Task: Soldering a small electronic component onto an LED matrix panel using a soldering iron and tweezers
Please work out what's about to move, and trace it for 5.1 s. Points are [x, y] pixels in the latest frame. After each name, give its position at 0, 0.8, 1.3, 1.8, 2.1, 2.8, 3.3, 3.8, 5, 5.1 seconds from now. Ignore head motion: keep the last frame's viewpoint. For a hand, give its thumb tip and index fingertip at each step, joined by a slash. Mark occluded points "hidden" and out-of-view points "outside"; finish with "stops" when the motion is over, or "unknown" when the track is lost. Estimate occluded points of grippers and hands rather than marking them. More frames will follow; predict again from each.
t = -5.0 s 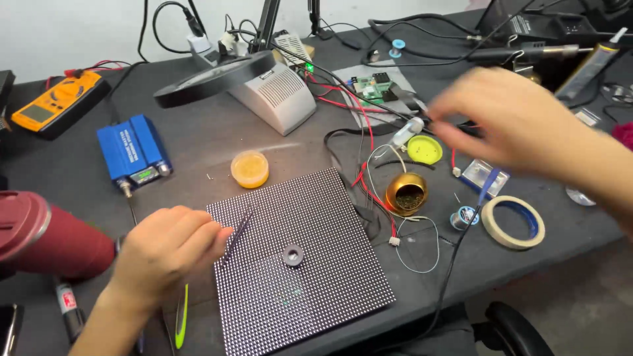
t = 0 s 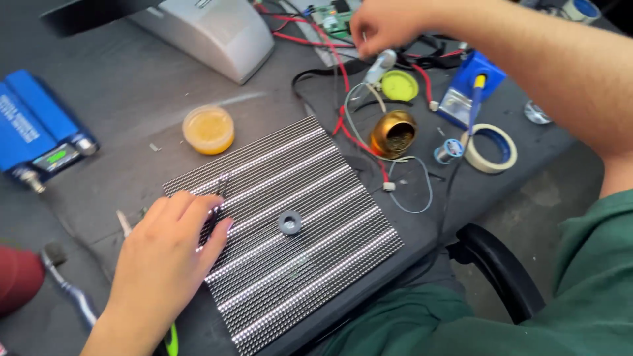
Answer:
thin gray wire with probe tips: [381, 158] [429, 151] [480, 127] [535, 102] [607, 129] [275, 295] [229, 283] [225, 277] [207, 306] [208, 306]
left hand: [226, 224]/[218, 206] [238, 220]/[227, 205] [402, 207]/[401, 142] [458, 182]/[428, 182] [367, 154]/[321, 169] [214, 213]/[247, 246] [188, 211]/[219, 239] [230, 223]/[218, 220] [243, 252]/[242, 243] [244, 253]/[245, 245]
right hand: [363, 55]/[362, 51] outside unknown

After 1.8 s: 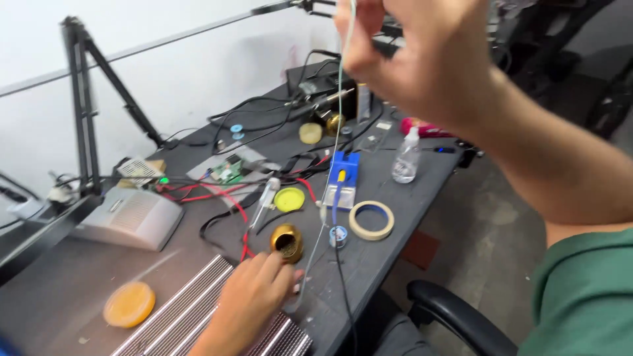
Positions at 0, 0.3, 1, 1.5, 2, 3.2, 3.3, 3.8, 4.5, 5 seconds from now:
thin gray wire with probe tips: [327, 203] [315, 231] outside outside outside outside outside outside outside outside
left hand: [303, 279]/[279, 289] [207, 295]/[175, 321] outside outside outside outside outside outside outside outside

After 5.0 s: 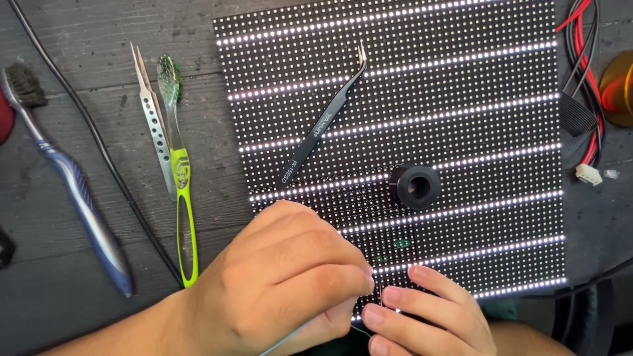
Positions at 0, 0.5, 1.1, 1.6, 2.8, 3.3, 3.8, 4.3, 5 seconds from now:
thin gray wire with probe tips: [283, 341] [282, 341] [284, 336] [294, 328] hidden hidden hidden hidden hidden
left hand: [363, 291]/[365, 283] [359, 284]/[359, 286] [362, 288]/[357, 274] [357, 278]/[357, 271] [360, 271]/[358, 269] [357, 271]/[359, 271] [356, 266]/[356, 271] stops
right hand: [380, 344]/[376, 332] [379, 332]/[376, 329] [369, 312]/[373, 303] [369, 297]/[373, 292] [377, 298]/[364, 301] [374, 298]/[365, 298] [377, 296]/[365, 300] [372, 292]/[372, 290] [376, 296]/[364, 298]

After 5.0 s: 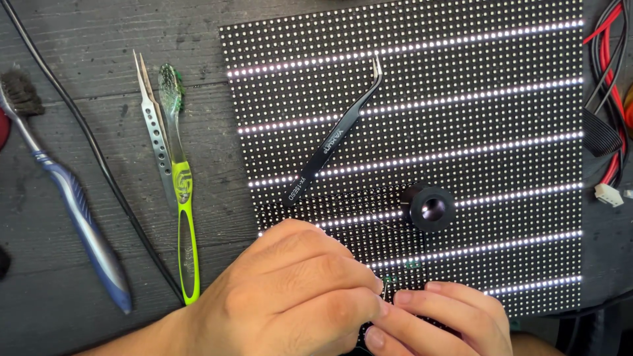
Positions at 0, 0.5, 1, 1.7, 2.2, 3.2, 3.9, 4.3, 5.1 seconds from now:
right hand: [385, 323]/[372, 325] [383, 316]/[379, 313] [387, 322]/[371, 325] [386, 316]/[377, 317] [384, 322]/[370, 325] stops

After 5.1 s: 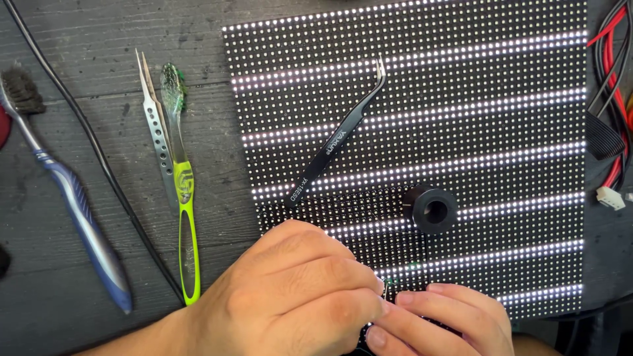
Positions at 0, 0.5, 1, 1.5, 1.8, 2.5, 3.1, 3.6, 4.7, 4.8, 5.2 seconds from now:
thin gray wire with probe tips: hidden hidden hidden hidden hidden hidden hidden hidden outside outside [293, 348]
left hand: [369, 300]/[370, 307] [366, 307]/[371, 308] [365, 302]/[368, 307] [367, 304]/[371, 310] [368, 307]/[373, 310] [369, 310]/[368, 314] [366, 307]/[371, 311] [368, 312]/[372, 309] [363, 302]/[367, 308] [366, 306]/[373, 306] [388, 292]/[413, 266]
right hand: [388, 324]/[373, 324] [386, 325]/[373, 327] [386, 329]/[381, 328] [390, 337]/[381, 337] [387, 334]/[381, 336] [384, 335]/[382, 333] [387, 336]/[381, 336] [388, 338]/[378, 339] [432, 337]/[413, 355] [422, 349]/outside outside/[452, 349]

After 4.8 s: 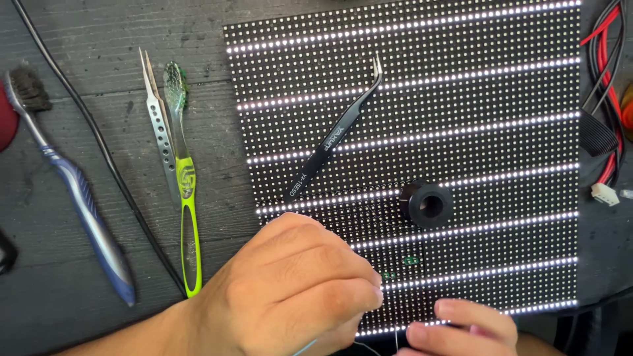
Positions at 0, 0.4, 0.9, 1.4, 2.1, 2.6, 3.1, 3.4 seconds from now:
thin gray wire with probe tips: [307, 347] [294, 337] outside [308, 323] [290, 320] [294, 317] stops
left hand: [364, 295]/[370, 296] [385, 283]/[408, 257] [443, 316]/[475, 268] [427, 284]/[500, 278] [417, 290]/[477, 281] [417, 295]/[477, 280] [418, 277]/[475, 268] [421, 280]/[474, 267]
right hand: [419, 341]/[401, 350] [437, 350]/[447, 340] outside [433, 344]/[437, 336] [418, 325]/[419, 314] [416, 323]/[419, 312] [419, 320]/[418, 312] [415, 326]/[421, 313]

